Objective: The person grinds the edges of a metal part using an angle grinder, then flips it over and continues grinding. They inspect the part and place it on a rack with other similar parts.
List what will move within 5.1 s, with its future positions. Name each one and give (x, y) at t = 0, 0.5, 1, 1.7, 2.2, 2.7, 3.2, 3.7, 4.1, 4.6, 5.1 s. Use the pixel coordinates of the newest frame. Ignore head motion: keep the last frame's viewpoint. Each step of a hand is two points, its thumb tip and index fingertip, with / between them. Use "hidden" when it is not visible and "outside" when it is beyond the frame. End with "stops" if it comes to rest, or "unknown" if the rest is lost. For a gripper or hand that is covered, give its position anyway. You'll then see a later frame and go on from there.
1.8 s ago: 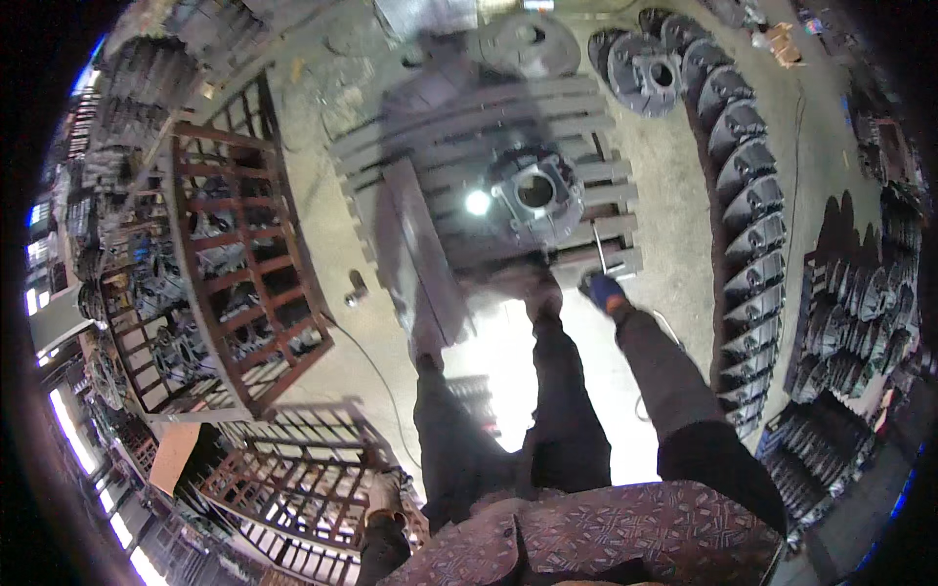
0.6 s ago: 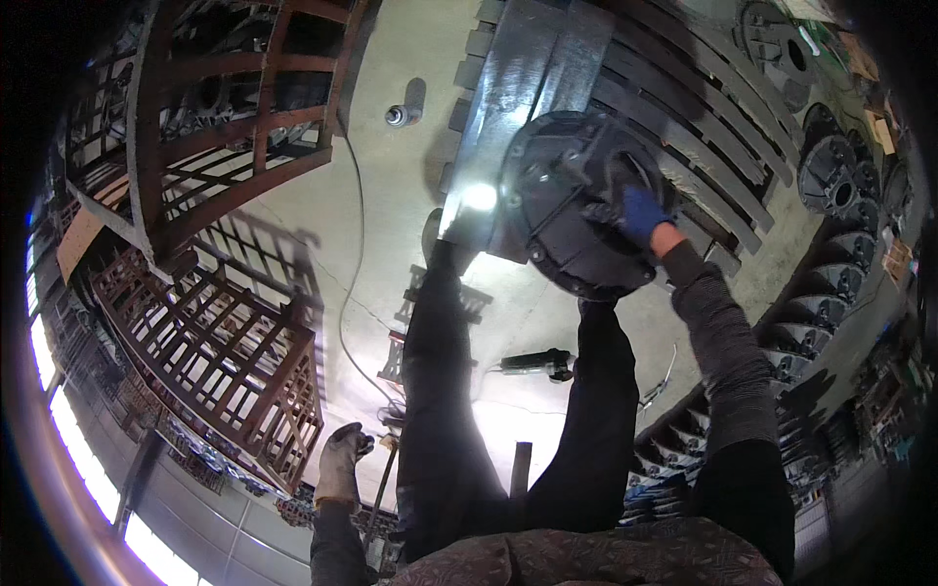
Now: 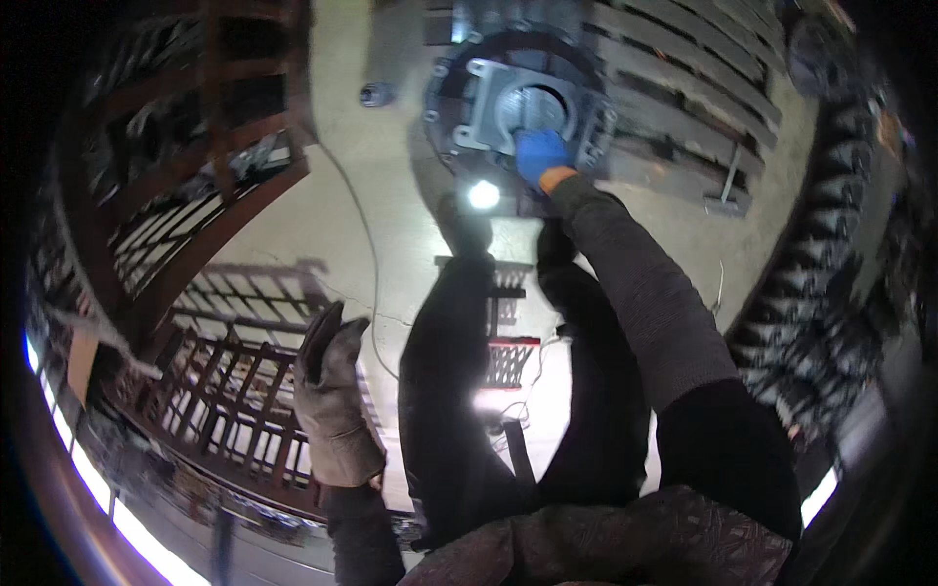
angle grinder: (600, 318) (599, 314) (599, 311) (609, 523) (610, 473) (620, 473) (673, 407) (594, 256) (561, 241) (556, 239) (553, 233)
left hand: (346, 336)/(342, 315) (616, 227)/(606, 186) (601, 332)/(606, 300) (614, 446)/(642, 416) (631, 395)/(627, 387) (662, 405)/(669, 392) (421, 224)/(442, 180) (535, 165)/(539, 113) (539, 160)/(536, 142) (525, 172)/(516, 154) (518, 171)/(510, 153)
right hand: (515, 146)/(515, 141) (610, 294)/(614, 294) (578, 300)/(578, 303) (611, 457)/(623, 420) (598, 411)/(615, 392) (632, 382)/(639, 374) (690, 369)/(699, 357) (584, 258)/(599, 231) (562, 265)/(573, 226) (553, 262)/(569, 227) (550, 259)/(564, 228)

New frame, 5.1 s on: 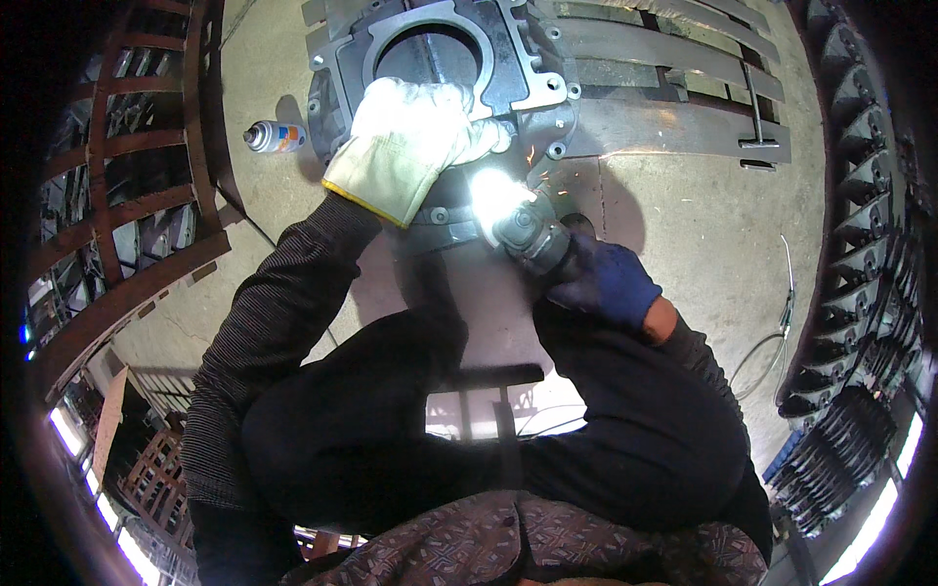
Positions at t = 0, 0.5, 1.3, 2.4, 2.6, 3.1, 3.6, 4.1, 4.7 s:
angle grinder: (538, 242) (541, 243) (544, 250) (540, 241) (542, 248) (572, 247) (570, 237) (568, 241) (546, 236)
left hand: (447, 157)/(429, 135) (464, 148)/(450, 125) (448, 154)/(437, 131) (458, 147)/(454, 121) (456, 145)/(453, 118) (468, 159)/(428, 126) (500, 132)/(442, 103) (462, 134)/(455, 115) (473, 141)/(436, 122)
right hand: (556, 293)/(566, 240) (559, 291)/(570, 244) (559, 298)/(573, 250) (557, 291)/(572, 249) (560, 298)/(574, 252) (580, 299)/(588, 248) (577, 292)/(591, 235) (576, 292)/(583, 236) (559, 284)/(567, 225)

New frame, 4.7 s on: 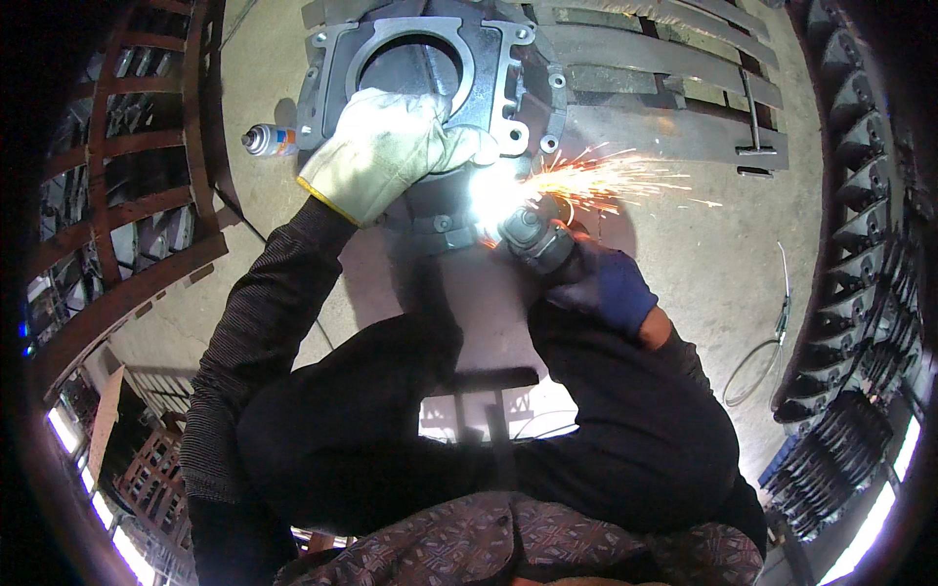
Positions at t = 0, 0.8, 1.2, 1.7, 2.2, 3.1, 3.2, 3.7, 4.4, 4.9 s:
angle grinder: (541, 243) (542, 244) (542, 241) (542, 241) (556, 252) (559, 251) (556, 245) (546, 237) (552, 238) (569, 250)
left hand: (468, 149)/(432, 130) (459, 152)/(438, 131) (461, 149)/(440, 128) (430, 156)/(408, 138) (449, 151)/(424, 133) (466, 146)/(431, 126) (468, 144)/(433, 125) (440, 151)/(410, 133) (435, 148)/(409, 129) (459, 146)/(436, 118)
right hand: (553, 291)/(562, 232) (550, 290)/(567, 237) (549, 288)/(569, 236) (551, 288)/(568, 232) (557, 302)/(577, 241) (560, 299)/(580, 233) (560, 296)/(581, 230) (550, 284)/(573, 231) (555, 287)/(576, 221) (565, 298)/(586, 239)

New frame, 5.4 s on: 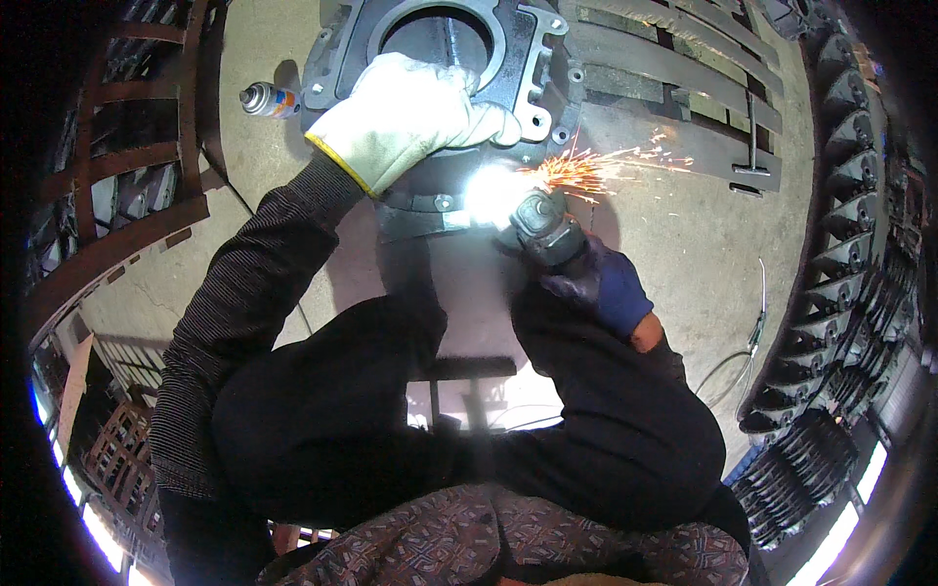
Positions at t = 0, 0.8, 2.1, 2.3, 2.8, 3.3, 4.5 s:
angle grinder: (551, 233) (565, 244) (580, 242) (578, 241) (577, 244) (570, 241) (551, 247)
left hand: (473, 125)/(457, 93) (453, 132)/(462, 105) (480, 117)/(486, 101) (491, 117)/(487, 105) (407, 108)/(420, 88) (479, 133)/(487, 108) (458, 134)/(461, 100)
right hand: (550, 281)/(573, 217) (564, 293)/(582, 246) (570, 288)/(592, 244) (568, 287)/(591, 242) (568, 292)/(591, 244) (564, 291)/(586, 242) (554, 293)/(569, 241)

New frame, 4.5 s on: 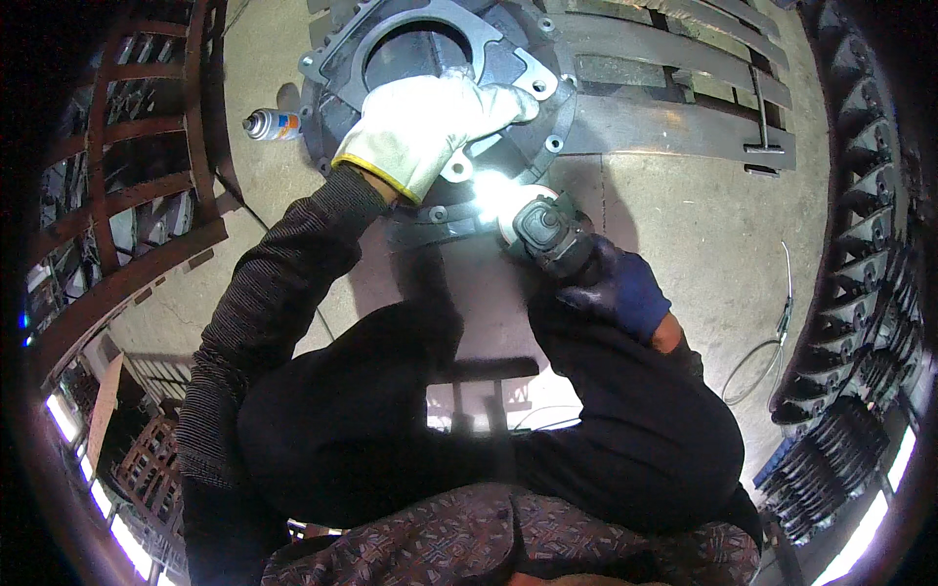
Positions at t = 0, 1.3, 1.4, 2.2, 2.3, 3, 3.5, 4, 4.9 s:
angle grinder: (558, 245) (578, 238) (578, 238) (576, 239) (577, 240) (551, 238) (561, 246) (551, 236) (550, 235)
left hand: (451, 142)/(451, 107) (445, 119)/(468, 106) (447, 122)/(469, 107) (475, 148)/(497, 120) (462, 146)/(484, 119) (435, 137)/(451, 110) (431, 135)/(445, 110) (418, 129)/(431, 106) (426, 128)/(439, 107)

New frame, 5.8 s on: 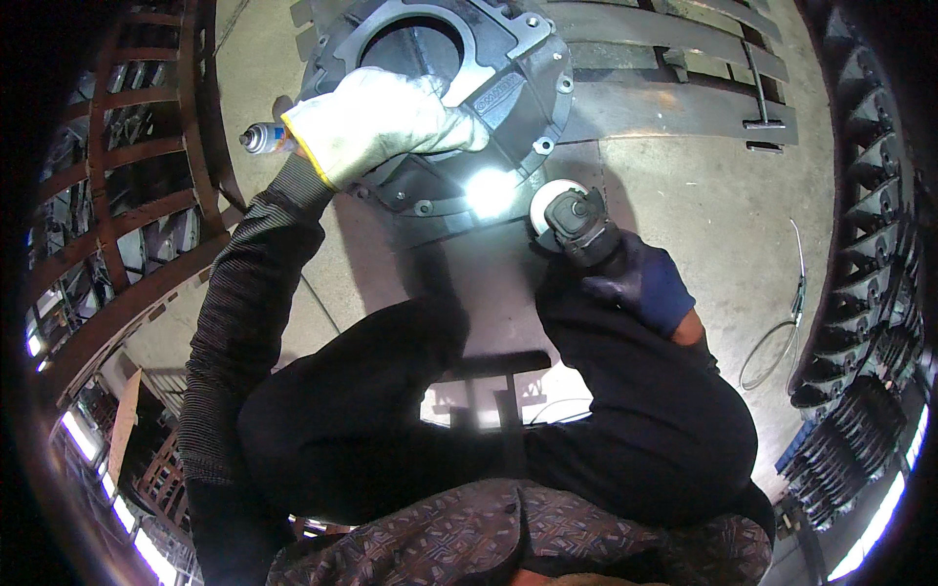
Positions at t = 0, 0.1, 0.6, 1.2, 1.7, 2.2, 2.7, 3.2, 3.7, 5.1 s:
round cast metal housing with square flange: (432, 88) (432, 85) (433, 80) (425, 89) (428, 95) (432, 115) (435, 120) (384, 43) (405, 80) (466, 113)
angle grinder: (586, 234) (599, 230) (623, 224) (713, 274) (668, 291) hidden hidden hidden hidden hidden
left hand: (423, 125)/(424, 103) (410, 126)/(410, 103) (466, 146)/(463, 116) (388, 136)/(372, 93) (302, 169)/(305, 153) (316, 172)/(305, 151) (283, 206)/(266, 183) (282, 199)/(256, 168) (279, 156)/(278, 152) (325, 180)/(325, 150)
right hand: (588, 283)/(605, 240) (594, 278)/(611, 237) (611, 266)/(622, 240) (688, 281)/(716, 280) (624, 152)/(625, 134) (568, 87)/(557, 78) (651, 125)/(634, 83) (639, 58)/(644, 12) (570, 33)/(585, 22) (580, 25)/(589, 5)

